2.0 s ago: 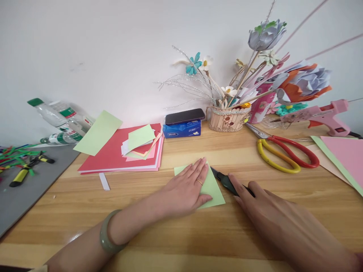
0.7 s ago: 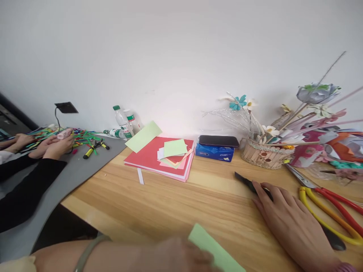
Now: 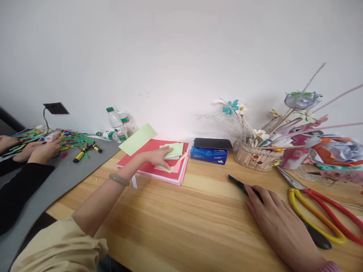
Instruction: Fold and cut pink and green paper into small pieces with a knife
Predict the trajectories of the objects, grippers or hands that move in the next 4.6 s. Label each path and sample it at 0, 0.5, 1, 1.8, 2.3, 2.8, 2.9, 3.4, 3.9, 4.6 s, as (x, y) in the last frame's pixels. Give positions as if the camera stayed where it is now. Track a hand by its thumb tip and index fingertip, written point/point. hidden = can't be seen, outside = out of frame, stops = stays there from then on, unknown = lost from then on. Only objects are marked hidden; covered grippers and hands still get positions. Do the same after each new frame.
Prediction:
left hand: (170, 170)/(172, 148) (171, 160)/(171, 148) (170, 167)/(174, 152) (211, 173)/(206, 184) (223, 184)/(215, 192) (248, 207)/(239, 218) (248, 210)/(241, 219) (247, 213)/(240, 225) (244, 213)/(239, 224) (232, 220)/(236, 245)
right hand: (251, 203)/(247, 187) (250, 201)/(246, 186) (249, 201)/(247, 187) (248, 200)/(247, 185) (250, 200)/(247, 185) (245, 211)/(236, 203) (245, 212)/(236, 202) (246, 214)/(235, 204) (249, 215)/(237, 209) (248, 225)/(237, 218)

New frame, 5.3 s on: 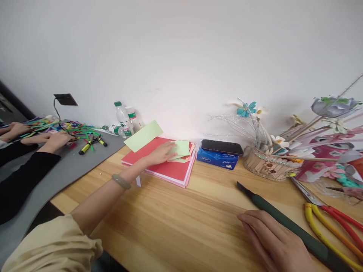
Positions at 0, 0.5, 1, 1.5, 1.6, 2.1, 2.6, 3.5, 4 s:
long green paper strip: (143, 136) (143, 136) (230, 228) outside outside outside (256, 245) (245, 236) (229, 200)
left hand: (176, 152)/(175, 144) (138, 132)/(135, 129) outside/(241, 259) outside (238, 259)/(257, 265) (216, 222)/(231, 224) (206, 220)/(232, 211) (213, 235)/(219, 230) (198, 186)/(203, 188)
right hand: (246, 231)/(238, 220) (246, 230)/(238, 222) (247, 248)/(226, 220) outside unknown

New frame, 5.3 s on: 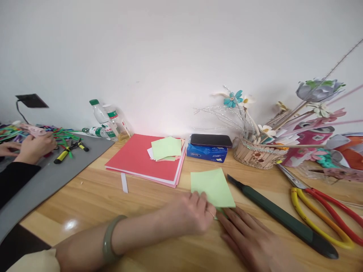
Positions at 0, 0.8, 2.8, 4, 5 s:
small green paper piece: (212, 187) (182, 139) hidden hidden hidden
long green paper strip: (217, 212) (217, 212) (162, 145) stops
creased green paper square: hidden hidden hidden (235, 260) outside
left hand: (204, 204)/(204, 202) (167, 148)/(174, 142) (157, 140)/(158, 138) (175, 169)/(174, 157) outside/(225, 265)
right hand: (227, 236)/(217, 218) (242, 234)/(220, 219) unknown

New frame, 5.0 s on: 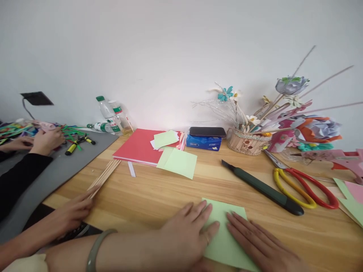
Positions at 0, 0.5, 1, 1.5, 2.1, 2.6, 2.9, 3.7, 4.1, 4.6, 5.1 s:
creased green paper square: (227, 234) (218, 205) (218, 205) (218, 205) (218, 205) (218, 205) (218, 205) (218, 205) (218, 205) (218, 205) (214, 205)
bundle of wooden sticks: (102, 179) (102, 179) (100, 194) (75, 187) (262, 211) (334, 121) (275, 79) (257, 97) (256, 100) (258, 107) (258, 107)
left hand: outside/(218, 224) (160, 196)/(165, 178) (107, 187)/(100, 177) (92, 176)/(84, 180) outside/(258, 251) (223, 200)/(227, 200) (221, 199)/(227, 200) (220, 200)/(227, 201) (220, 201)/(226, 201) (220, 201)/(226, 202) (216, 186)/(222, 191)
right hand: (238, 264)/(229, 226) (231, 233)/(224, 201) (230, 230)/(223, 200) (230, 232)/(220, 201) (238, 196)/(224, 202) (325, 122)/(305, 133) (262, 85)/(261, 97) (249, 91)/(253, 91) (253, 86)/(255, 85) (254, 79)/(262, 77) (262, 175)/(248, 164)

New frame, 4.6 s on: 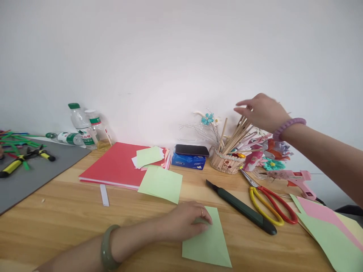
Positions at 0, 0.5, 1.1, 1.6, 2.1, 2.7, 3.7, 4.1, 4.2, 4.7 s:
creased green paper square: (206, 236) (202, 236) (200, 213) (202, 223) (199, 225) (202, 206) (201, 202) stops
left hand: (205, 228)/(212, 228) (203, 212)/(209, 216) (192, 241)/(194, 232) (188, 221)/(189, 226) (187, 230)/(190, 209) (195, 206)/(189, 208) (189, 199)/(185, 200) stops
right hand: (231, 110)/(236, 109) (249, 205)/(236, 193) (218, 241)/(207, 232) (217, 230)/(213, 236) (214, 224)/(210, 205) (211, 204)/(208, 211) (212, 199)/(212, 205) stops

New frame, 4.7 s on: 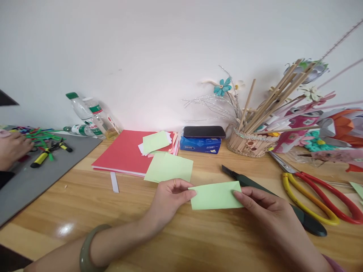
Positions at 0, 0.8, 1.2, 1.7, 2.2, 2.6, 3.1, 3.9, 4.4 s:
creased green paper square: (216, 196) (216, 197) (218, 200) (212, 215) (213, 215) (211, 216) (210, 216) (217, 217) (218, 216)
left hand: (198, 191)/(195, 190) (198, 192)/(194, 191) (199, 199)/(195, 197) (190, 214)/(192, 208) (188, 213)/(201, 208) (189, 210)/(202, 209) (183, 204)/(202, 208) (203, 224)/(210, 221) (201, 224)/(215, 219)
right hand: (232, 192)/(231, 197) (234, 191)/(232, 199) (236, 190)/(234, 201) (228, 208)/(233, 218) (229, 209)/(225, 206) (235, 222)/(219, 213) (235, 224)/(216, 212) (236, 215)/(227, 212) (239, 209)/(227, 203)

